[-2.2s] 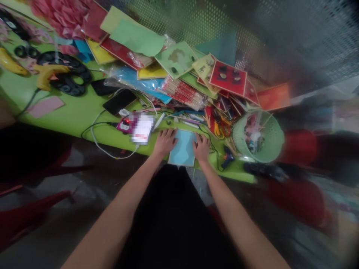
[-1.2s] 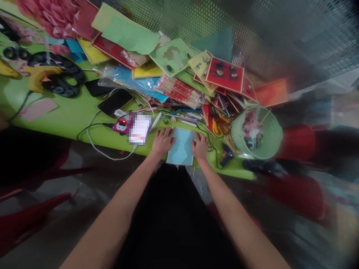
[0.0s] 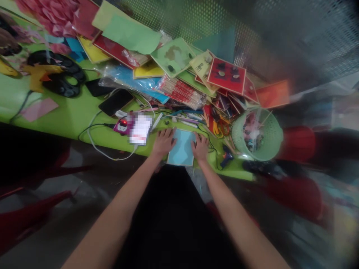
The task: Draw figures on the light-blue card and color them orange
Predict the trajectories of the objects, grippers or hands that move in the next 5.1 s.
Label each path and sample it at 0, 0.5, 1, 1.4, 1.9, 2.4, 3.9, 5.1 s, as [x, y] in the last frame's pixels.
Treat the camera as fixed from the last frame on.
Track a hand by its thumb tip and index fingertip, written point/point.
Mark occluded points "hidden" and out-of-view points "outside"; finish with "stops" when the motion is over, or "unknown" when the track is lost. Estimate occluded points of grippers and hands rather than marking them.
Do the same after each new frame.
light-blue card: [181, 148] [181, 147] [181, 148] [182, 145] [186, 139] [186, 139] [186, 139] [189, 142]
white pen: [188, 123] [188, 123] [188, 123] [188, 123] hidden hidden [191, 125] [215, 129]
left hand: [176, 139]/[175, 128] [173, 139]/[173, 131] [162, 160]/[160, 153] [161, 153]/[160, 148] [167, 148]/[164, 145] [167, 148]/[165, 145] [171, 132]/[173, 128] [182, 141]/[181, 144]
right hand: [192, 141]/[195, 132] [194, 140]/[196, 134] [194, 140]/[196, 134] [197, 141]/[200, 135] [152, 144]/[145, 142] [153, 141]/[148, 139] [196, 128]/[194, 125] [220, 122]/[215, 129]

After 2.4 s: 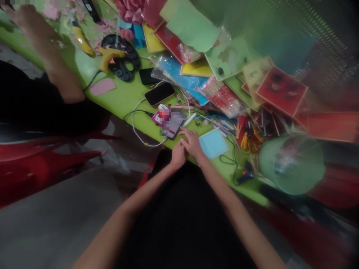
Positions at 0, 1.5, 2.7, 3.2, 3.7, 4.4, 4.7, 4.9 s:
white pen: hidden [219, 131] [248, 146] [254, 150] [242, 157] [231, 152] [223, 151] [222, 151]
left hand: [191, 148]/[189, 144] [199, 134]/[202, 129] [210, 147]/[207, 149] [194, 145]/[194, 145] [194, 147]/[197, 144] [196, 148]/[199, 146] [203, 149]/[207, 149] [206, 149]/[210, 148]
right hand: [182, 139]/[178, 135] [225, 136]/[223, 132] [256, 141]/[248, 146] [261, 148]/[256, 150] [251, 154]/[245, 158] [237, 152]/[232, 152] [231, 151]/[227, 151] [230, 151]/[226, 150]

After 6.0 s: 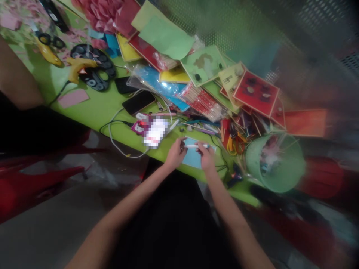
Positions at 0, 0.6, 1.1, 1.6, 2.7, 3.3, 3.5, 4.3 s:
white pen: [195, 146] [187, 115] [184, 118] stops
pink pen: hidden hidden hidden [198, 120] [211, 145] [241, 147] [240, 149] [205, 152]
left hand: [184, 148]/[186, 140] [177, 146]/[178, 139] [176, 146]/[178, 140] [177, 146]/[178, 139] [202, 150]/[198, 152] [187, 156]/[187, 157] [186, 156]/[187, 155] [180, 152]/[183, 149]
right hand: [199, 144]/[198, 144] [188, 116]/[188, 116] [189, 114]/[190, 116] [197, 121]/[197, 120] [211, 140]/[206, 145] [248, 143]/[242, 146] [245, 147]/[240, 148] [204, 152]/[202, 149]

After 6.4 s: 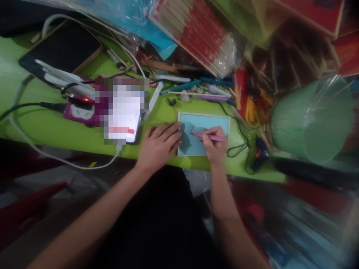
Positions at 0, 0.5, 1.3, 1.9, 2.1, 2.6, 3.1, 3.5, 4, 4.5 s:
right hand: [203, 134]/[204, 135] [210, 130]/[210, 131] [205, 129]/[207, 129] [207, 132]/[208, 134] [208, 134]/[208, 137] [211, 133]/[211, 134] [207, 131]/[208, 131] stops

